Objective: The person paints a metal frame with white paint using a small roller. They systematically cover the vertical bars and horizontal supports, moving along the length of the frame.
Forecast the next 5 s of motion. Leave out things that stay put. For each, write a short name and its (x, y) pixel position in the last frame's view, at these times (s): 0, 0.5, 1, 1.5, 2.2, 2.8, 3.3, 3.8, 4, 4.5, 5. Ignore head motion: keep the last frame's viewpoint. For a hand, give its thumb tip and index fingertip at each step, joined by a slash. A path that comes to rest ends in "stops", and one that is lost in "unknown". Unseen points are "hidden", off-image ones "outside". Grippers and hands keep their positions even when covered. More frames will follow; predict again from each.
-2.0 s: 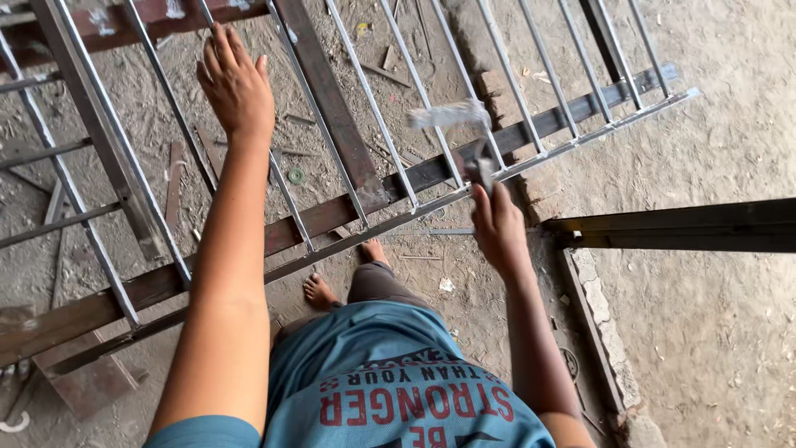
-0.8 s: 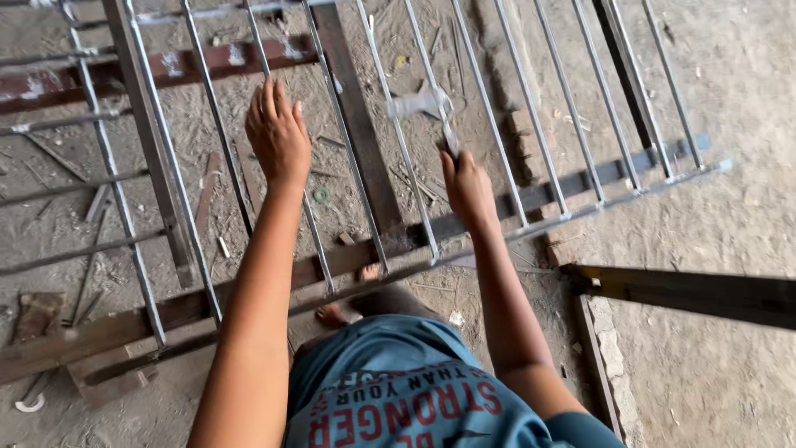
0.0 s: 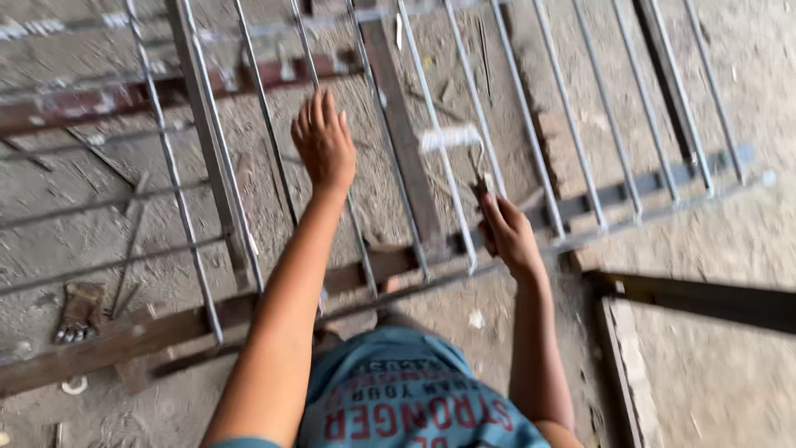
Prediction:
small paint roller: (470, 162) (464, 299) (438, 143) (383, 18) (390, 44) (430, 180) (404, 127) (449, 279) (456, 300) (427, 230) (416, 286)
left hand: (341, 112)/(324, 89) (346, 117)/(325, 93) (256, 124)/(225, 99) (226, 124)/(216, 105) (224, 129)/(215, 114) (228, 129)/(217, 112) (231, 132)/(224, 116) (225, 127)/(220, 110) (229, 128)/(226, 110) (242, 129)/(235, 110) (246, 123)/(238, 110)
right hand: (488, 197)/(479, 211) (474, 342)/(478, 359) (443, 176)/(459, 185) (389, 43)/(405, 59) (396, 69)/(412, 91) (446, 214)/(460, 226) (417, 155)/(436, 169) (460, 320)/(474, 328) (466, 346)/(482, 356) (429, 273)/(435, 284) (428, 330)/(439, 336)

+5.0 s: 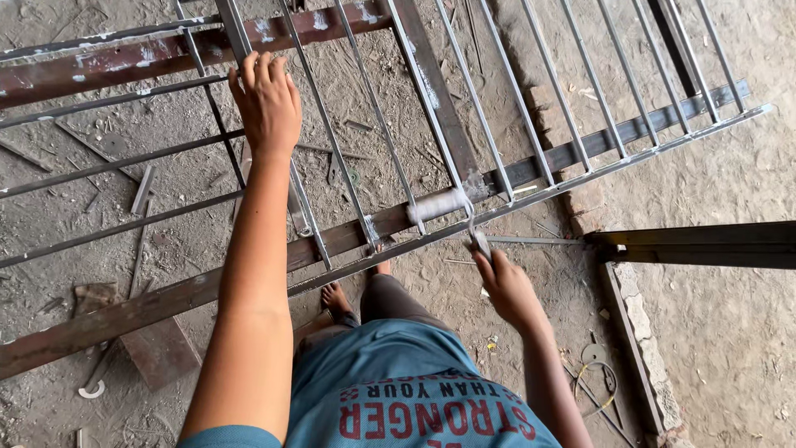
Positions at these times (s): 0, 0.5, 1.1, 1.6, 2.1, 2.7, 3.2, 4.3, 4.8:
small paint roller: (461, 220) (430, 141) (410, 103) outside (405, 95) (411, 102) (405, 79) (411, 243) (430, 243)
left hand: (286, 73)/(277, 61) (281, 76)/(274, 62) (277, 71)/(269, 56) (270, 72)/(263, 57) stops
right hand: (480, 257)/(486, 266) (448, 175)/(458, 192) (426, 132)/(445, 143) (356, 5)/(376, 20) (426, 126)/(439, 136) (431, 135)/(440, 153) (420, 113)/(433, 133) (443, 280)/(450, 250) (456, 292)/(458, 273)

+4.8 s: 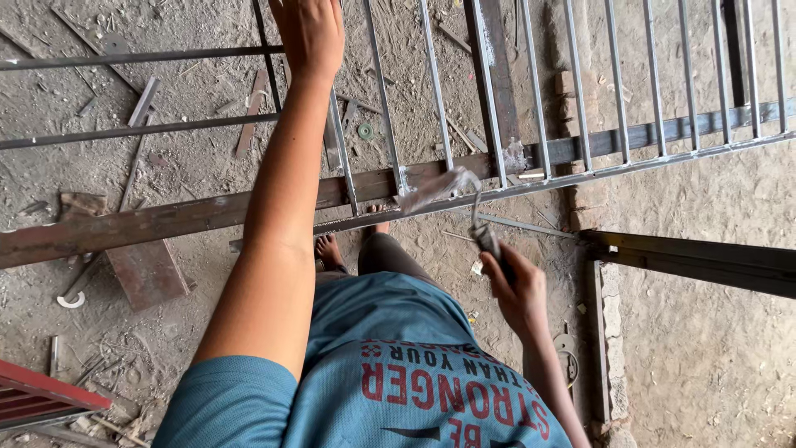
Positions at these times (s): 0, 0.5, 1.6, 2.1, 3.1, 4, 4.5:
small paint roller: (465, 205) (439, 176) (438, 143) (445, 143) outside (437, 45) (435, 93)
right hand: (483, 258)/(487, 240) (455, 224)/(462, 210) (454, 184)/(467, 195) (463, 183)/(473, 192) outside (464, 74)/(473, 103) (467, 123)/(480, 143)

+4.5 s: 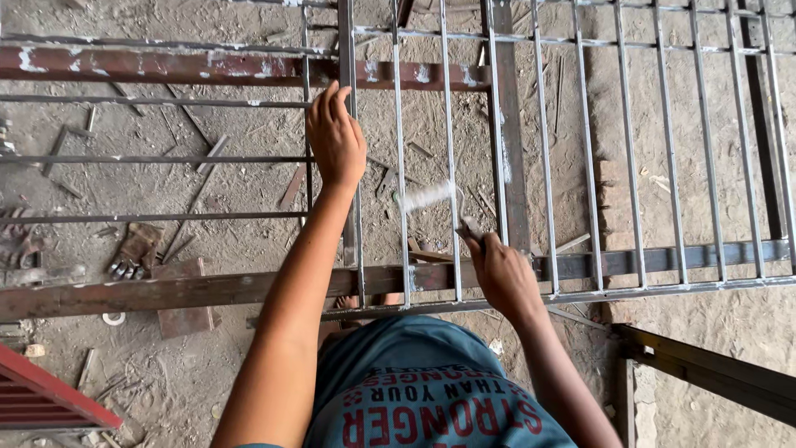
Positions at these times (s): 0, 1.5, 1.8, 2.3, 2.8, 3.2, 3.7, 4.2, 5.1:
small paint roller: (448, 208) (487, 126) (490, 71) (541, 183) (465, 253) (456, 262) (448, 271) (487, 281) (500, 274)
right hand: (473, 240)/(486, 256) (497, 161)/(498, 183) (496, 126)/(485, 137) (552, 231)/(537, 236) (486, 301)/(485, 306) (471, 313)/(464, 311) (465, 323)/(460, 323) (496, 334)/(488, 331) (504, 330)/(494, 325)

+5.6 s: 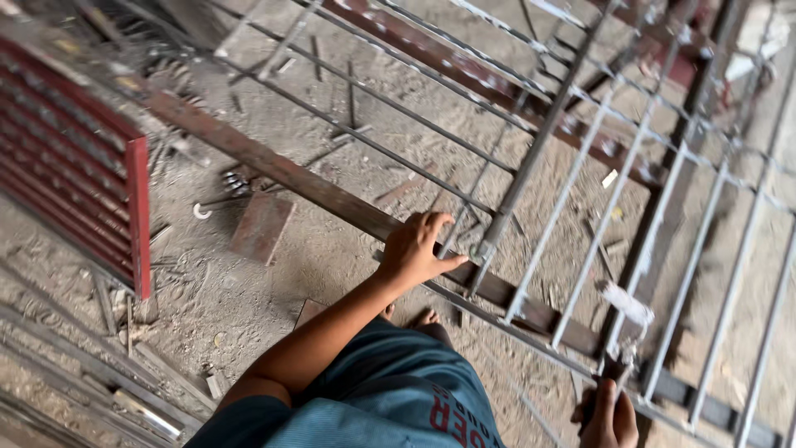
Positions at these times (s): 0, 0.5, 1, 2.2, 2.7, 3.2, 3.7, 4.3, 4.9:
small paint roller: (624, 336) (605, 307) (630, 338) (619, 269) (680, 269) (680, 261) (664, 275) (530, 306) (512, 293)
metal grille panel with thick edge bar: (417, 68) (417, 68) (407, 59) (410, 63) (439, 87) (446, 64) (416, 64) (405, 94) (390, 88)
left hand: (462, 258)/(445, 222) (436, 249)/(423, 223) (496, 252)/(494, 226) (509, 212)/(497, 186) (484, 216)/(481, 202) (483, 184)/(481, 173) (460, 136)/(449, 125) (435, 176)/(434, 164) (443, 163)/(445, 155)
right hand: (610, 384)/(595, 383) (596, 356)/(582, 352) (611, 389)/(593, 382) (611, 320)/(593, 317) (688, 327)/(666, 317) (694, 318)/(667, 309) (675, 333)/(653, 330) (547, 358)/(550, 349) (508, 345)/(533, 319)

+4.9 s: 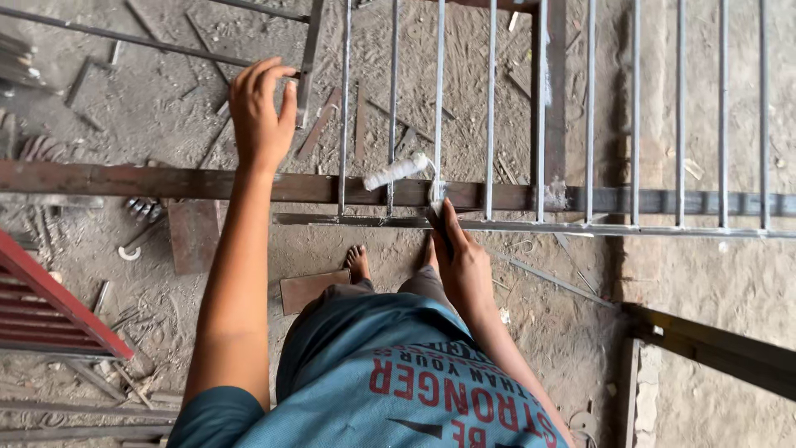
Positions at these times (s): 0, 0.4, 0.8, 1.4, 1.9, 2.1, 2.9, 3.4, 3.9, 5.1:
small paint roller: (420, 189) (423, 193) (433, 212) (424, 120) (417, 77) (414, 18) outside (426, 27) outside outside
metal grille panel with thick edge bar: (187, 22) (184, 33) (182, 27) outside outside outside outside outside outside outside
left hand: (291, 85)/(288, 75) (313, 118)/(309, 105) (302, 93)/(292, 75) (309, 9)/outside (307, 8)/outside (302, 7)/outside (309, 8)/(306, 3) (306, 4)/(304, 0) (308, 7)/(307, 4) (318, 12)/(311, 4)
right hand: (437, 240)/(450, 204) (440, 243)/(458, 210) (450, 256)/(465, 236) (437, 155)/(449, 163) (430, 115)/(441, 129) (420, 51)/(434, 69) outside/(434, 13) (435, 57)/(446, 76) outside outside

